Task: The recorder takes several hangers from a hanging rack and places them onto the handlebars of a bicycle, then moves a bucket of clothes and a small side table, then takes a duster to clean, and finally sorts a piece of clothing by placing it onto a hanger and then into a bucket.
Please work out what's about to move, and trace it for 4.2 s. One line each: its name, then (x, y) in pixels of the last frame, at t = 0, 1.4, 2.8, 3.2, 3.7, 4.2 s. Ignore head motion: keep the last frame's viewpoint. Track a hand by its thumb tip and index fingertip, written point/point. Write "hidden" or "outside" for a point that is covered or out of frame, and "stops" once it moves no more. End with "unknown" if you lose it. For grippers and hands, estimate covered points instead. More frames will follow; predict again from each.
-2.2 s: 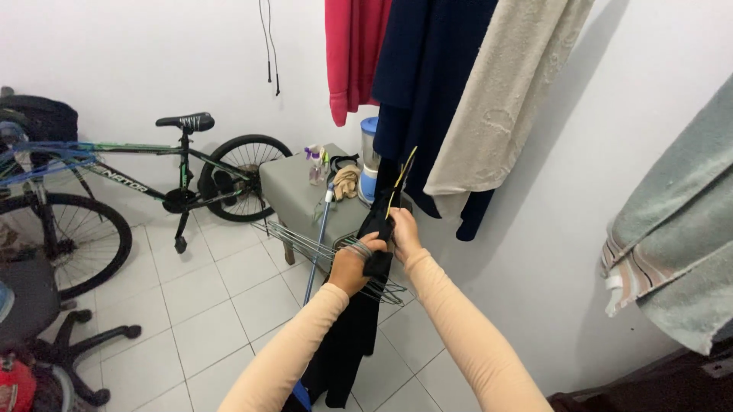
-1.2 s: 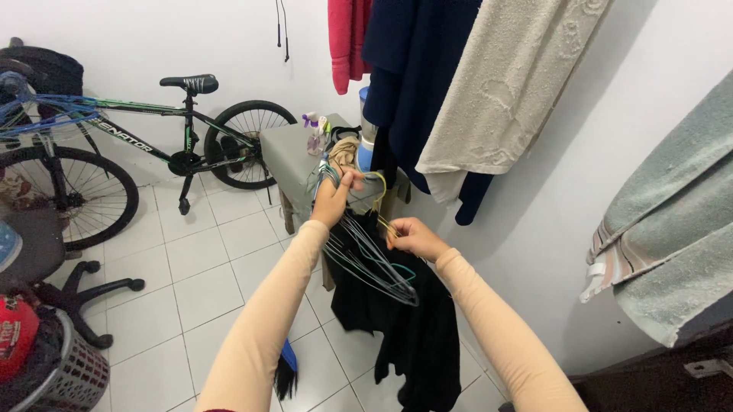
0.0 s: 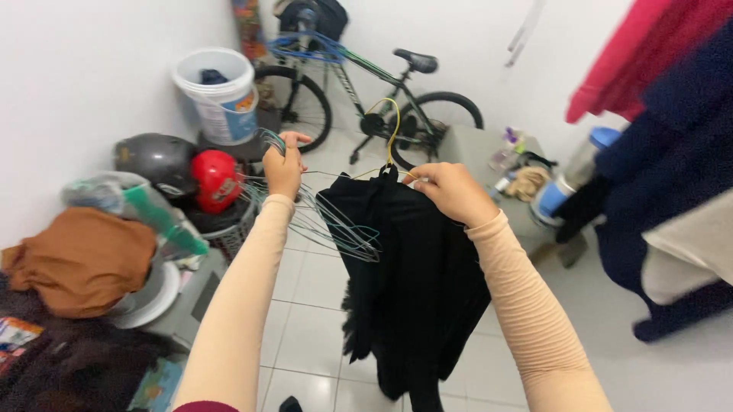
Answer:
black garment: (412, 280) (331, 161) (363, 99) (368, 86) stops
yellow wire hanger: (389, 166) (327, 102) (375, 59) (366, 55) (360, 55) (361, 59)
bunch of grey wire hangers: (307, 212) (240, 158) (315, 61) (303, 61) (301, 61) (312, 63)
left hand: (291, 135)/(306, 140) (245, 97)/(250, 89) (335, 23)/(321, 17) (325, 26)/(312, 25) (330, 27)/(323, 27) (327, 13)/(319, 23)
right hand: (419, 186)/(408, 183) (340, 111)/(335, 102) (382, 67)/(380, 66) (372, 61)/(371, 62) (367, 61)/(366, 63) (368, 67)/(366, 69)

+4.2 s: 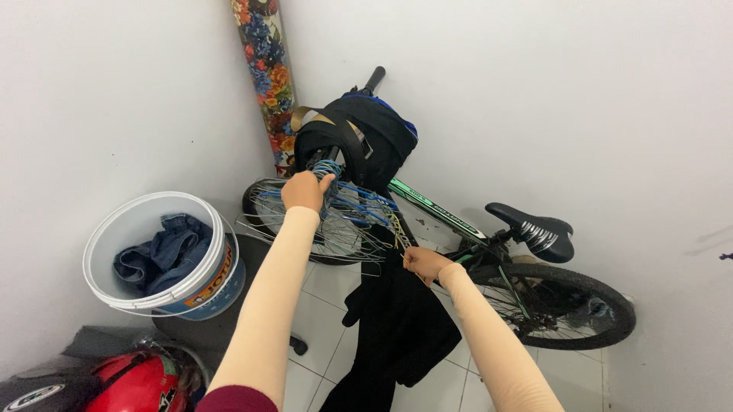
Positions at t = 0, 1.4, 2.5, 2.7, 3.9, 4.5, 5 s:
black garment: (395, 320) outside outside outside outside outside outside
yellow wire hanger: (401, 240) (399, 328) (271, 340) (290, 325) (401, 266) (359, 262) (344, 242)
left hand: (330, 172)/(311, 195) outside/(346, 400) (163, 394)/(168, 383) (190, 401)/(191, 393) (209, 396)/(211, 400) outside outside
right hand: (411, 265)/(408, 265) outside outside outside (433, 328)/(415, 350) (324, 312)/(337, 314) (315, 271)/(324, 279)

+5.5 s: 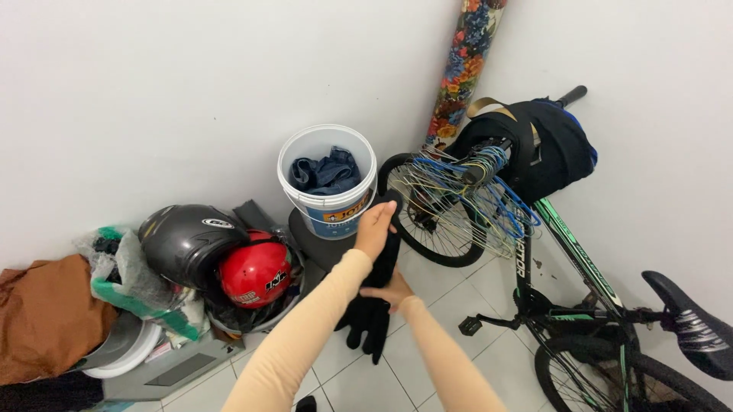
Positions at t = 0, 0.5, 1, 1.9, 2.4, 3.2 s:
black garment: (372, 292) (360, 249) (354, 133) (339, 145) (338, 153) (333, 135)
left hand: (392, 203)/(398, 212) (317, 243)/(302, 229) (342, 153)/(346, 159) (327, 148)/(320, 141) (327, 133)/(318, 130) (324, 135)/(316, 141)
right hand: (360, 290)/(390, 260) (385, 223)/(384, 225) (378, 104)/(379, 83) (346, 161)/(345, 147) (363, 186)/(343, 186) (336, 135)/(336, 136)

